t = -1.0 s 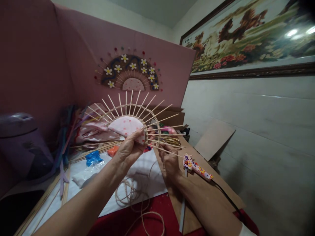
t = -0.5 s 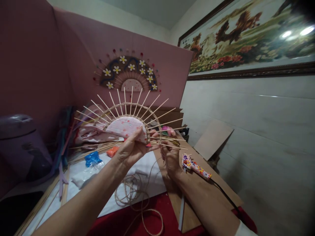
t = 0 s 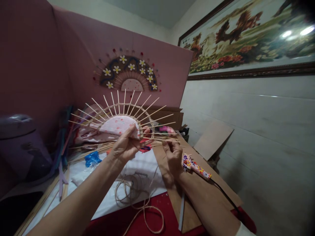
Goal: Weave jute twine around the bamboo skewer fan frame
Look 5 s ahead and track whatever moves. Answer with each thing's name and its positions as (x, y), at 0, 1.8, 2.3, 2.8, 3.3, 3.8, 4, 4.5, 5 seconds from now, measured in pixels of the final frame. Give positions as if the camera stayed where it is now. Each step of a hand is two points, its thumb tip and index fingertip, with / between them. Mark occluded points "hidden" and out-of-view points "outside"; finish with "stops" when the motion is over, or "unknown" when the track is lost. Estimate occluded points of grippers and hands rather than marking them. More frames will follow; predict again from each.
bamboo skewer fan frame with pink half-circle center: (122, 119) (142, 126) (139, 125) (125, 123) (123, 129) (125, 133) stops
left hand: (136, 126)/(138, 126) (154, 137)/(159, 140) (150, 134)/(165, 141) (142, 129)/(148, 133) (136, 131)/(143, 133) (138, 135)/(145, 137) stops

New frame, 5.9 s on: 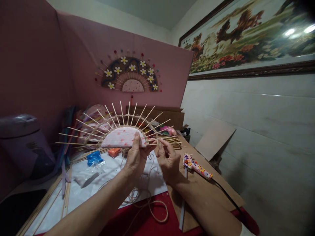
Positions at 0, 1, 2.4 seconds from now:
right hand: (159, 148)/(159, 140) (160, 144)/(157, 147) (164, 140)/(162, 146)

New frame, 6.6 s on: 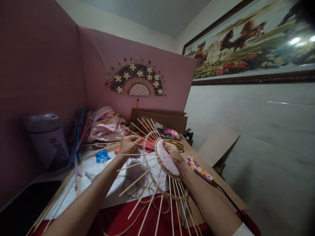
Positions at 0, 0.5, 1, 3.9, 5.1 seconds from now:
bamboo skewer fan frame with pink half-circle center: (162, 161) (163, 162) (164, 161) (126, 175) (129, 179)
jute twine: (136, 188) (135, 188) (136, 187) (158, 157) (167, 149)
left hand: (144, 139)/(142, 142) (137, 134)/(134, 137) (138, 140)/(138, 143) (137, 145)/(131, 150) (140, 149)/(138, 150)
right hand: (162, 142)/(161, 146) (161, 144)/(160, 149) (163, 142)/(161, 147) (156, 154)/(160, 161) (173, 136)/(175, 140)

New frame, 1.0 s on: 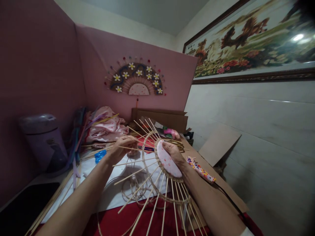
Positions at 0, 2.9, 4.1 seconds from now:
bamboo skewer fan frame with pink half-circle center: (164, 163) (125, 176) (128, 181)
jute twine: (135, 189) (157, 158) (167, 150)
left hand: (137, 140)/(137, 144) (136, 147)/(130, 151) (139, 150)/(137, 151)
right hand: (163, 143)/(161, 148) (155, 155)/(159, 162) (173, 137)/(175, 141)

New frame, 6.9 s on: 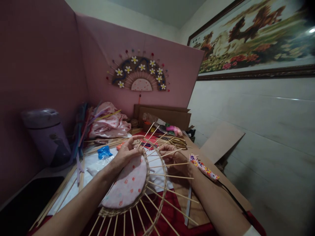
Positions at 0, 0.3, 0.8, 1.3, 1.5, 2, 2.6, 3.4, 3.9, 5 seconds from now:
bamboo skewer fan frame with pink half-circle center: (135, 186) (135, 186) (138, 188) (135, 194) (135, 194) stops
left hand: (145, 150)/(144, 137) (145, 150)/(144, 138) (145, 153)/(146, 144) (145, 147)/(146, 149) stops
right hand: (160, 154)/(159, 152) (160, 154)/(160, 153) (160, 155)/(159, 153) (157, 159)/(156, 156) stops

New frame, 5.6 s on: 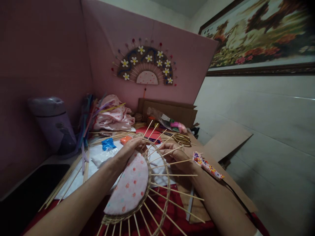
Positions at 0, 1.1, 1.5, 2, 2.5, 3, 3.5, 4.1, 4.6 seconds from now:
bamboo skewer fan frame with pink half-circle center: (138, 188) (138, 188) (138, 187) (138, 187) (138, 188) (138, 188) (134, 183) (130, 176) (132, 177)
jute twine: (157, 151) (158, 150) (158, 150) (158, 150) (158, 150) (158, 150) (162, 145) (178, 150) (178, 153)
left hand: (147, 141)/(148, 144) (147, 141)/(149, 144) (148, 141)/(150, 144) (148, 141)/(150, 142) (147, 141)/(149, 143) (147, 140)/(150, 143) (142, 137)/(144, 140) (135, 134)/(137, 133) (136, 135)/(139, 134)
right hand: (159, 153)/(159, 152) (159, 153)/(159, 152) (160, 153)/(159, 152) (160, 153)/(159, 152) (159, 153)/(159, 152) (159, 152)/(159, 152) (164, 144)/(164, 145) (195, 146)/(196, 149) (202, 166)/(199, 161)

